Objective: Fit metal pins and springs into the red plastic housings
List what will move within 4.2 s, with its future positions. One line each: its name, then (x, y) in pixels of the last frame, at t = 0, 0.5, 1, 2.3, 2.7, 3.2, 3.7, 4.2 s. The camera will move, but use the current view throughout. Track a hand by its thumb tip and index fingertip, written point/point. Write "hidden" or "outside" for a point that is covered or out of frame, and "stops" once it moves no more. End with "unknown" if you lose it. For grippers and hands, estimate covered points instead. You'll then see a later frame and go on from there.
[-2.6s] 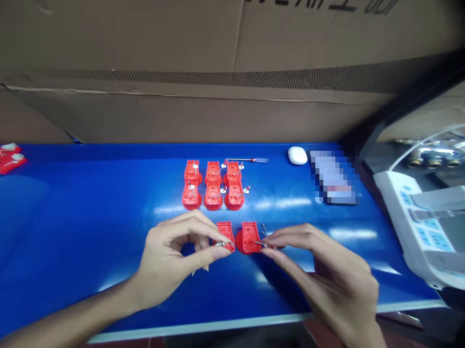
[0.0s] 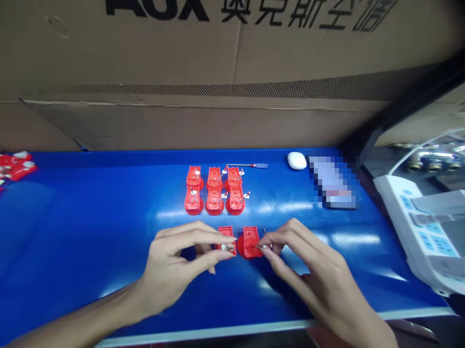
metal pin with white tip: (225, 246) (229, 252) hidden (245, 300) (242, 252) (237, 252) (236, 252) (234, 252)
left hand: (229, 256)/(235, 245) (230, 258)/(232, 234) (236, 293)/(244, 253) (237, 294)/(241, 288) (228, 254)/(237, 244) (230, 253)/(242, 253) (230, 253)/(238, 254) (231, 258)/(239, 241)
right hand: (270, 256)/(263, 252) (282, 263)/(273, 238) (254, 293)/(236, 289) (256, 299)/(248, 295) (252, 253)/(246, 250) (246, 252)/(239, 249) (242, 253)/(236, 248) (244, 258)/(237, 237)

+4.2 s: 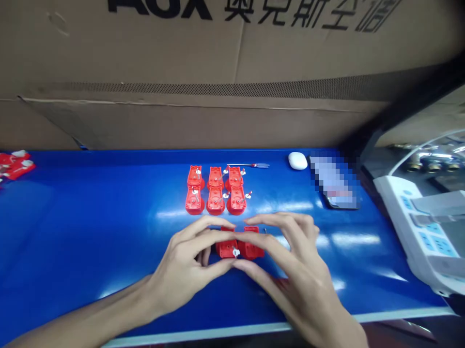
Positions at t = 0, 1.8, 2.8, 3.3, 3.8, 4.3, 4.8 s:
left hand: (233, 258)/(240, 241) (238, 307)/(277, 305) (224, 240)/(231, 238) (223, 241)/(231, 240) (224, 241)/(232, 238) (229, 243)/(230, 250) (229, 243)/(231, 248)
right hand: (246, 258)/(239, 237) (248, 303)/(251, 307) (273, 271)/(268, 261) (268, 253)/(261, 248) (267, 254)/(260, 247) (258, 258)/(254, 251) (258, 256)/(252, 253)

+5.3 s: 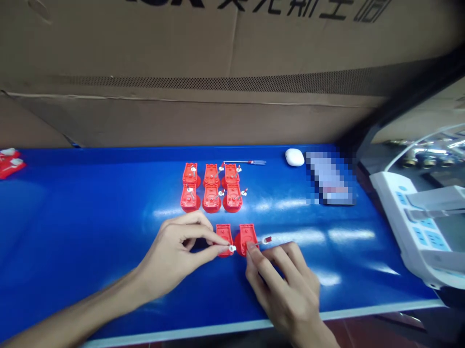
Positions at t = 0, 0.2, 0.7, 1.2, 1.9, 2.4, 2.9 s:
left hand: (226, 245)/(231, 244) (222, 248)/(231, 250) (221, 251)/(225, 254) (224, 252)/(224, 253) (225, 258)/(226, 226) (227, 258)/(228, 227) (227, 260)/(232, 230)
right hand: (254, 255)/(248, 249) (253, 254)/(248, 250) (253, 260)/(249, 248) (254, 262)/(250, 248) (257, 271)/(240, 256) (254, 271)/(243, 254) unknown

